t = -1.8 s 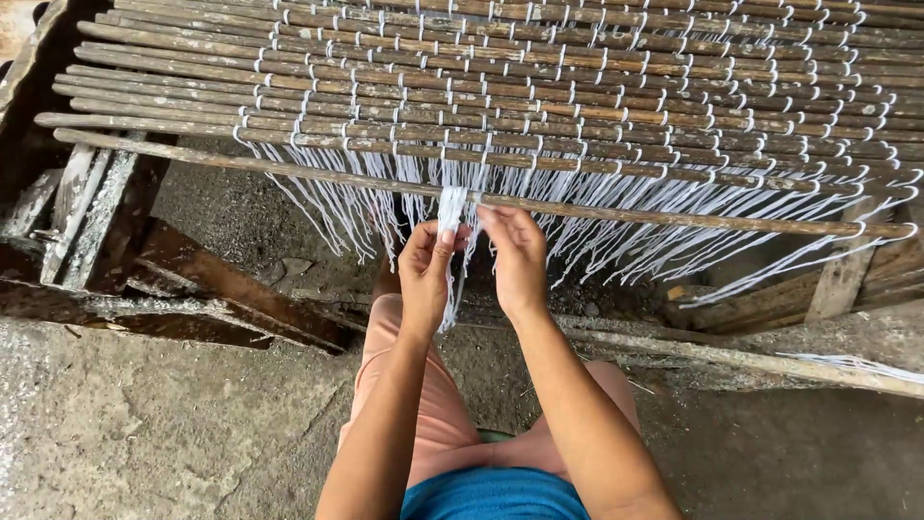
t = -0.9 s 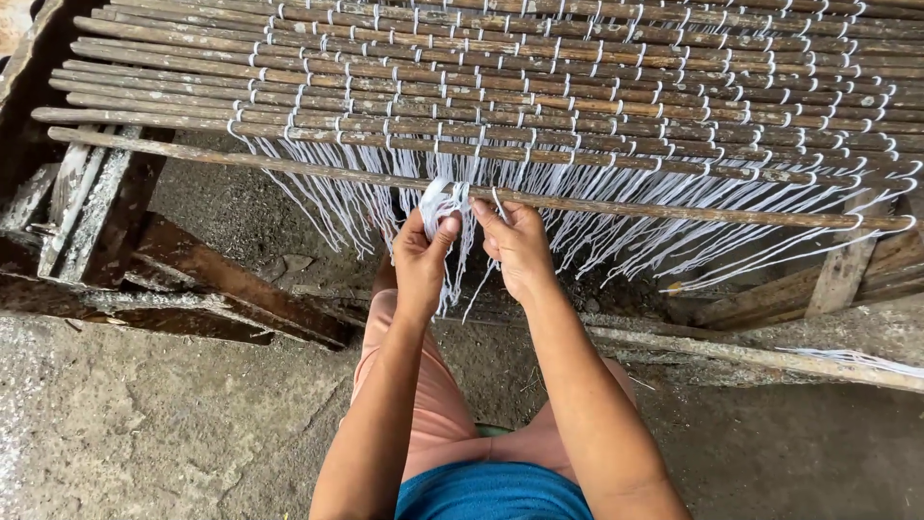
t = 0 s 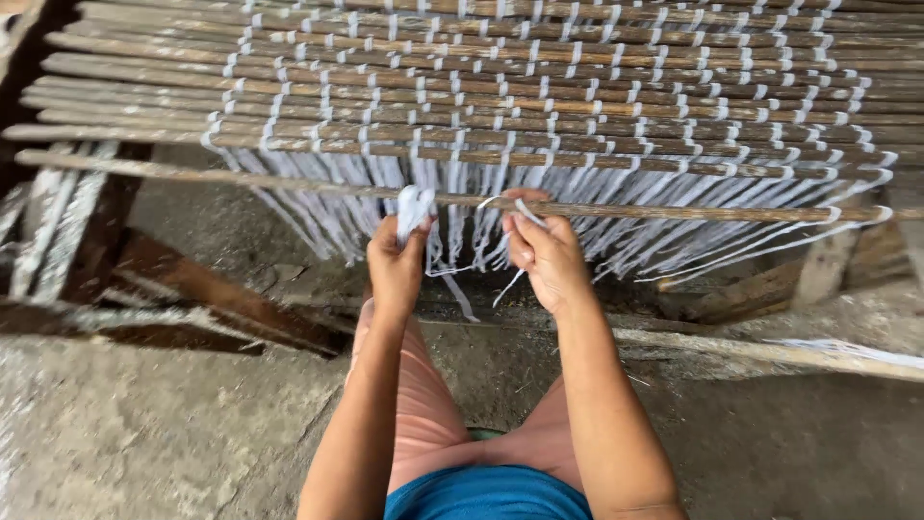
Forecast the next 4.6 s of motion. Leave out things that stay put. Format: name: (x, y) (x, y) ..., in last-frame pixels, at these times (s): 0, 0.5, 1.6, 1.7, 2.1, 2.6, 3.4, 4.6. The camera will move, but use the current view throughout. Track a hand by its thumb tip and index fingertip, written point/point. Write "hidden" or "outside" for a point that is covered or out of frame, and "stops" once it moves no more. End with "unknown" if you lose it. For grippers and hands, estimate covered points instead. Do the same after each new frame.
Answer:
bunch of white strings: (414, 212) (395, 214) (415, 216) (409, 213) (397, 214) (397, 224) (395, 222) (383, 215)
left hand: (428, 222)/(424, 230) (423, 219)/(422, 221) (412, 227)/(421, 234) (403, 224)/(412, 231) (407, 223)/(409, 226) (424, 238)/(423, 237) (414, 235)/(419, 242) (398, 226)/(406, 232)
right hand: (512, 208)/(509, 216) (734, 225)/(709, 233) (441, 240)/(441, 219) (429, 230)/(429, 220) (479, 222)/(476, 210) (426, 222)/(428, 215) (418, 236)/(422, 228) (474, 223)/(464, 204)

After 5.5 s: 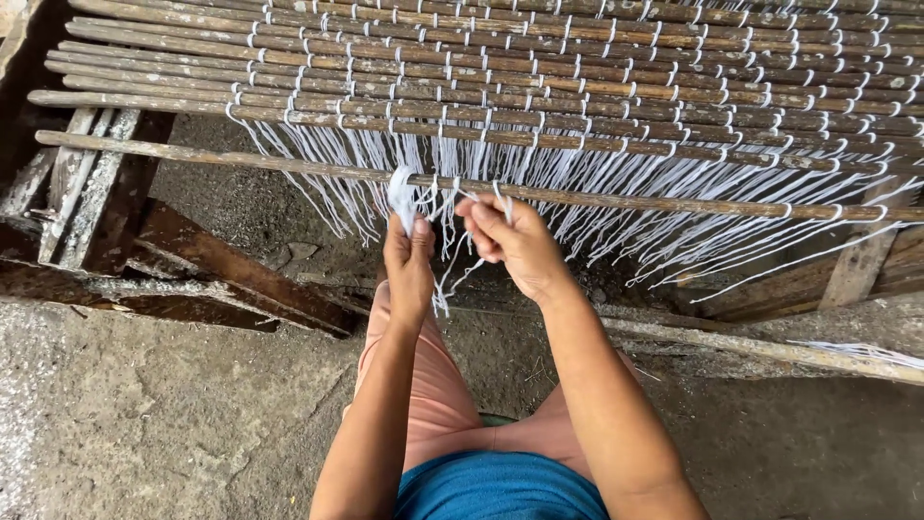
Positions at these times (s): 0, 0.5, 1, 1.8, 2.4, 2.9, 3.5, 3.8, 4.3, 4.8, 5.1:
left hand: (417, 218)/(425, 227) (417, 224)/(422, 226) (417, 223)/(421, 228) (446, 235)/(445, 243) (400, 228)/(421, 220) (401, 219)/(412, 229) (401, 217)/(412, 233) (401, 220)/(412, 229) (396, 215)/(410, 212) (387, 217)/(402, 220) (392, 221)/(404, 222)
right hand: (478, 213)/(465, 204) (627, 216)/(605, 220) (702, 217)/(669, 227) (570, 272)/(563, 304) (431, 224)/(441, 181) (500, 201)/(475, 207) (620, 207)/(578, 220) (557, 251)/(531, 261) (456, 290)/(458, 301) (434, 200)/(431, 194) (406, 218)/(408, 197)

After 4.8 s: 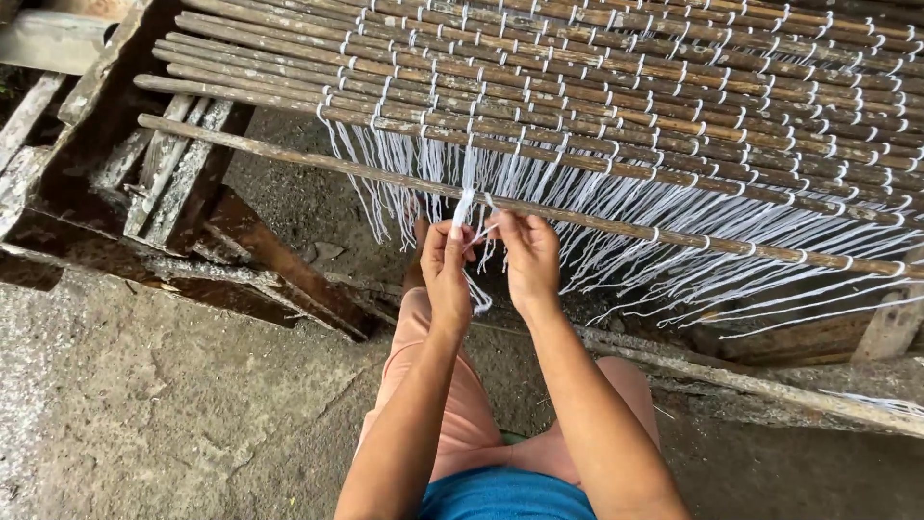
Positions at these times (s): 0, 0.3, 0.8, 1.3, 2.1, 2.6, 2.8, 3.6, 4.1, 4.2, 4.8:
bunch of white strings: (462, 212) (465, 212) (453, 210) (460, 210) (459, 219) (457, 219) (459, 215) (408, 199) (415, 201) stops
left hand: (455, 227)/(469, 231) (458, 231)/(467, 233) (442, 224)/(446, 221) (461, 222)/(465, 226) (455, 231)/(458, 235) (449, 231)/(455, 234) (448, 226)/(455, 227) (400, 206)/(412, 216) (408, 209)/(423, 214) (409, 209)/(423, 215) (409, 213)/(421, 222)
right hand: (503, 215)/(500, 209) (473, 230)/(476, 209) (494, 214)/(490, 213) (582, 229)/(547, 234) (520, 311)/(514, 323) (494, 376)/(508, 367) (482, 356)/(492, 368) (489, 227)/(486, 220) (486, 212)/(458, 221) (499, 211)/(466, 223) (462, 302)/(464, 320)

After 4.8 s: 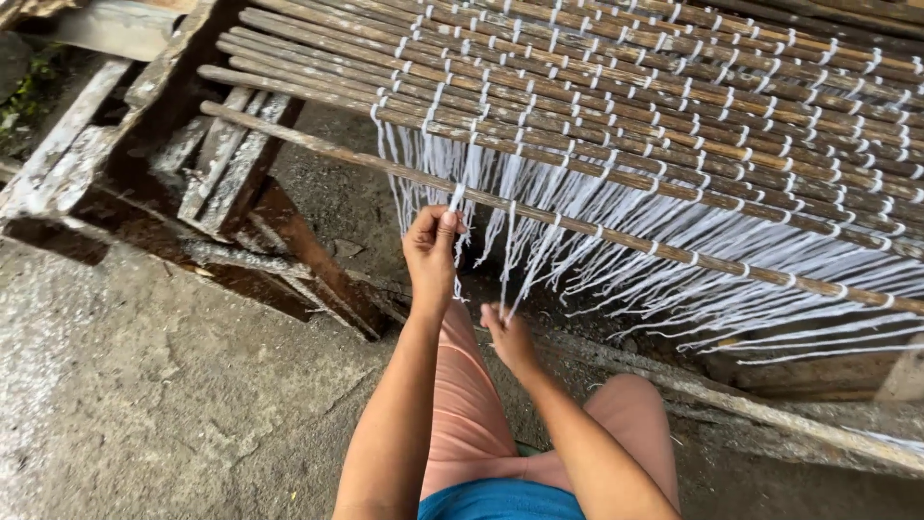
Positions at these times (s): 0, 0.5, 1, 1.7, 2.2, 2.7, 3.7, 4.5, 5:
long wooden rod: (577, 225) (577, 225) (577, 225) (577, 225) (577, 225) (577, 225) (577, 225) (577, 225) (603, 247)
bunch of white strings: (456, 202) (454, 205) (456, 204) (416, 191) (416, 191) (414, 196) (375, 169) hidden hidden
left hand: (449, 208)/(460, 218) (451, 217)/(450, 209) (440, 223)/(446, 223) (404, 196)/(419, 200) (403, 203)/(417, 203) (403, 215)/(404, 215) (362, 185)/(371, 186) (314, 167)/(328, 162) unknown
right hand: (485, 303)/(484, 321) (482, 340)/(497, 341) (462, 217)/(452, 210) (466, 215)/(450, 212) (449, 273)/(445, 286) (424, 257)/(416, 267) (420, 217)/(404, 211) (532, 371)/(524, 354) outside

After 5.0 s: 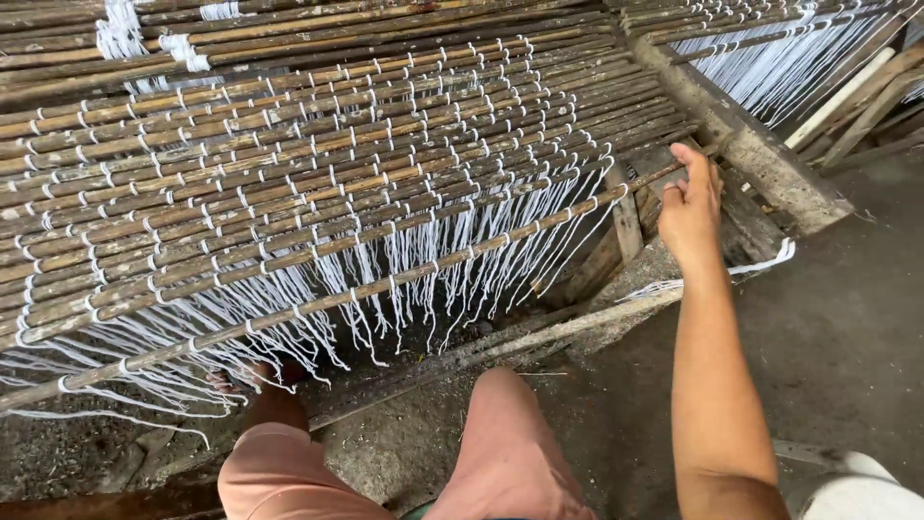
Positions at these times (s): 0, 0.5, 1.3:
long wooden rod: (378, 286) (302, 277) (278, 298)
right hand: (673, 190)/(672, 149) (631, 111)/(623, 81) outside

